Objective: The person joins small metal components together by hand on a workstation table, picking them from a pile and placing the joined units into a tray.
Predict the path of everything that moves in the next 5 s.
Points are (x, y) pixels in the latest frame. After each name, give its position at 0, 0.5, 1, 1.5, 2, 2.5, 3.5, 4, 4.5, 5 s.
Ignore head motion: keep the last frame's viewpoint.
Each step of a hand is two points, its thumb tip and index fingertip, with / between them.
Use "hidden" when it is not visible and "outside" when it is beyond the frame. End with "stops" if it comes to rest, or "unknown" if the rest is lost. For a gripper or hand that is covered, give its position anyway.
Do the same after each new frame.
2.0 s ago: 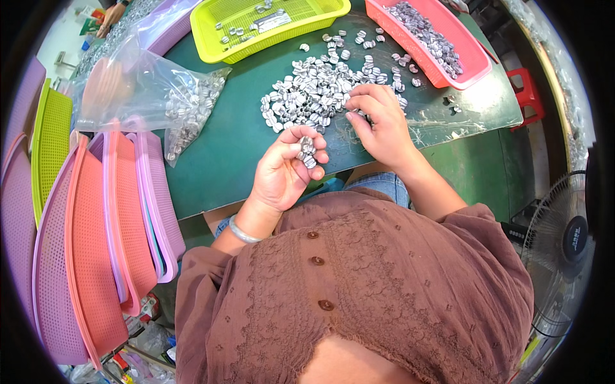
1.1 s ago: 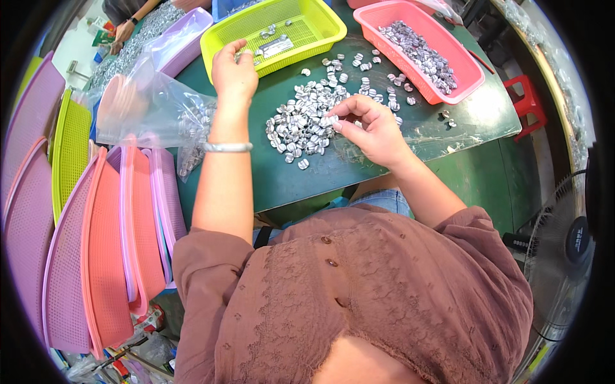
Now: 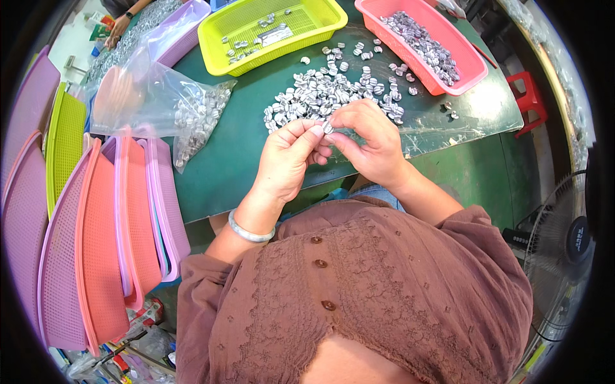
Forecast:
small ridged silver metal part: (328, 128) (329, 131) (321, 137) (295, 154) (302, 156) (301, 158) (295, 156) hidden hidden hidden
small ridged silver metal part: hidden hidden hidden hidden hidden (316, 134) (302, 149) (302, 156) stops
small ridged silver metal part: hidden hidden hidden hidden hidden hidden hidden hidden (297, 113) (294, 127)
left hand: (317, 128)/(325, 127) (320, 129)/(328, 130) (312, 131)/(318, 134) (297, 134)/(305, 132) (306, 130)/(312, 136) (304, 132)/(310, 140) (294, 135)/(302, 135) (293, 136)/(298, 132) (293, 133)/(293, 124) (290, 129)/(295, 134)
right hand: (333, 137)/(336, 125) (335, 138)/(342, 129) (334, 143)/(337, 135) (330, 116)/(328, 105) (318, 143)/(310, 129) (322, 141)/(318, 131) (310, 115)/(305, 107) (310, 105)/(307, 102) (303, 112)/(301, 109) (303, 132)/(293, 123)

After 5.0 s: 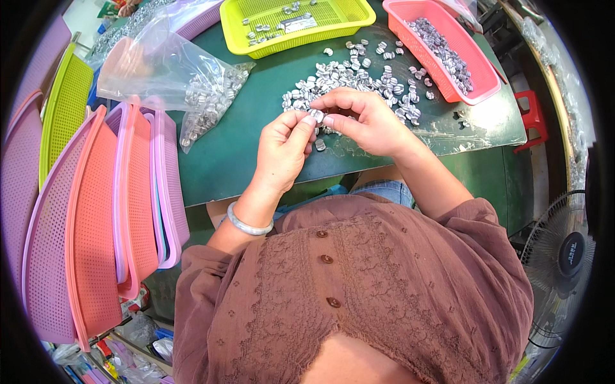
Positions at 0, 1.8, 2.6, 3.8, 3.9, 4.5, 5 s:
left hand: (312, 117)/(316, 122) (322, 152)/(314, 139) (322, 140)/(327, 139) (321, 125)/(326, 135) (324, 125)/(327, 135) (323, 130)/(328, 138) (323, 132)/(329, 136)
right hand: (325, 120)/(315, 110) (339, 147)/(336, 135) (335, 149)/(335, 134) (341, 140)/(339, 124) stops

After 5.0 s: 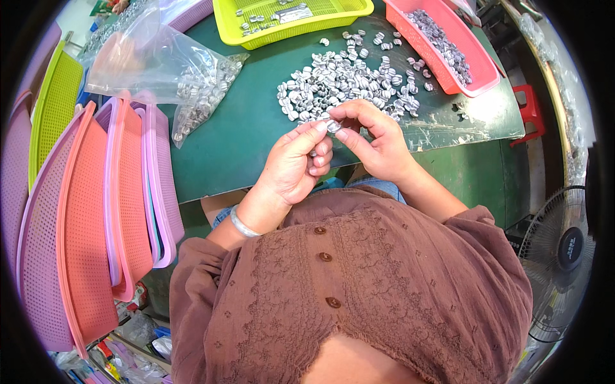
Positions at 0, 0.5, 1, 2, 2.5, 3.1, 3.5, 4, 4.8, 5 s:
small ridged silver metal part: (332, 126) (333, 128) (313, 135) hidden hidden hidden hidden hidden hidden hidden
small bunch of silver metal parts: hidden hidden (309, 144) (319, 154) (320, 151) (298, 149) hidden hidden hidden hidden
left hand: (321, 124)/(327, 128) (326, 130)/(329, 122) (302, 124)/(315, 122) (323, 130)/(334, 126) (322, 130)/(336, 126) (298, 127)/(309, 125) (320, 132)/(318, 121) (297, 107)/(309, 110) (312, 109)/(321, 126) (309, 107)/(321, 126)
right hand: (341, 134)/(335, 117) (344, 131)/(341, 115) (348, 124)/(353, 117) (343, 142)/(347, 126) (382, 101)/(385, 97) (338, 149)/(332, 137) (418, 51)/(415, 40) (354, 116)/(352, 98) (332, 133)/(323, 117) (331, 131)/(326, 120)

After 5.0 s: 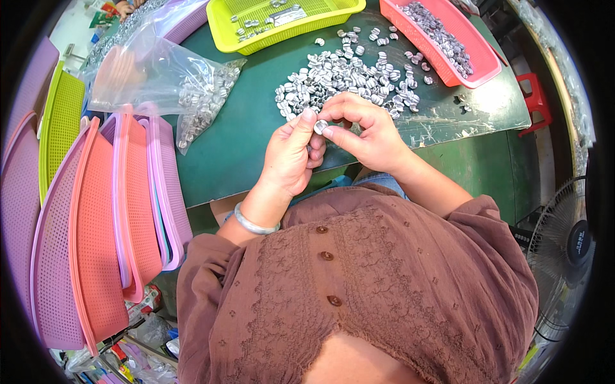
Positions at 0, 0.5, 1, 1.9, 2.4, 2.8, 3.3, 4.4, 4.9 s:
small ridged silver metal part: (321, 127) (322, 120) (304, 123) hidden hidden hidden hidden hidden hidden
left hand: (306, 109)/(319, 127) (311, 118)/(322, 126) (292, 121)/(310, 122) (314, 118)/(325, 127) (315, 121)/(324, 129) (320, 123)/(326, 130) (321, 123)/(327, 128) (313, 130)/(312, 119) (311, 108)/(316, 113)
right hand: (328, 132)/(322, 121) (329, 128)/(333, 115) (343, 111)/(341, 101) (332, 122)/(320, 111) (330, 130)/(320, 113) (334, 133)/(326, 114) (332, 131)/(331, 113) (400, 57)/(400, 38) (344, 115)/(338, 97)

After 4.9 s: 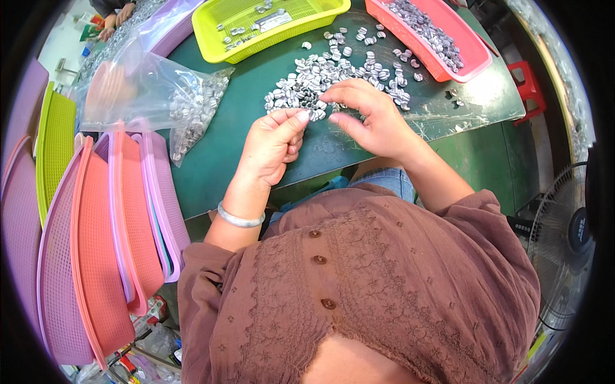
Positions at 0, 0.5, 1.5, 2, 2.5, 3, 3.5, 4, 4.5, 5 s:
small ridged silver metal part: hidden (314, 121) (319, 125) (321, 132) hidden hidden hidden hidden hidden hidden
small ridged silver metal part: hidden hidden hidden hidden (320, 113) (313, 116) (308, 125) (308, 126) (315, 129) (314, 131)
left hand: (302, 114)/(306, 119) (302, 117)/(310, 129) (309, 121)/(317, 132) (312, 123)/(320, 136) (293, 122)/(306, 126) (304, 126)/(312, 130) (296, 122)/(309, 136) (295, 121)/(306, 139) (301, 119)/(311, 141) (303, 120)/(311, 141)
right hand: (335, 119)/(328, 102) (321, 128)/(322, 117) (326, 135)/(324, 121) (326, 140)/(326, 125) (332, 116)/(326, 106) (320, 116)/(316, 115) (315, 129)/(305, 121) (315, 135)/(310, 123) (319, 137)/(317, 128) (315, 139)/(320, 130)

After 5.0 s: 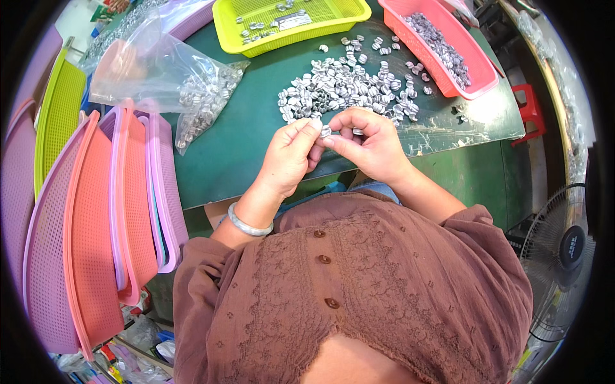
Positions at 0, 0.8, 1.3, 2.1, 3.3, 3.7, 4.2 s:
small ridged silver metal part: hidden hidden hidden hidden hidden (325, 108) (318, 120)
left hand: (316, 120)/(322, 141) (319, 122)/(324, 142) (318, 125)/(327, 141) (303, 131)/(316, 128) (318, 88)/(326, 91) (313, 109)/(321, 108) (310, 124)/(318, 115)
right hand: (327, 139)/(332, 131) (335, 133)/(330, 127) (334, 131)/(330, 126) (440, 36)/(443, 20) (343, 96)/(344, 65) (330, 116)/(328, 85) (328, 129)/(326, 114)

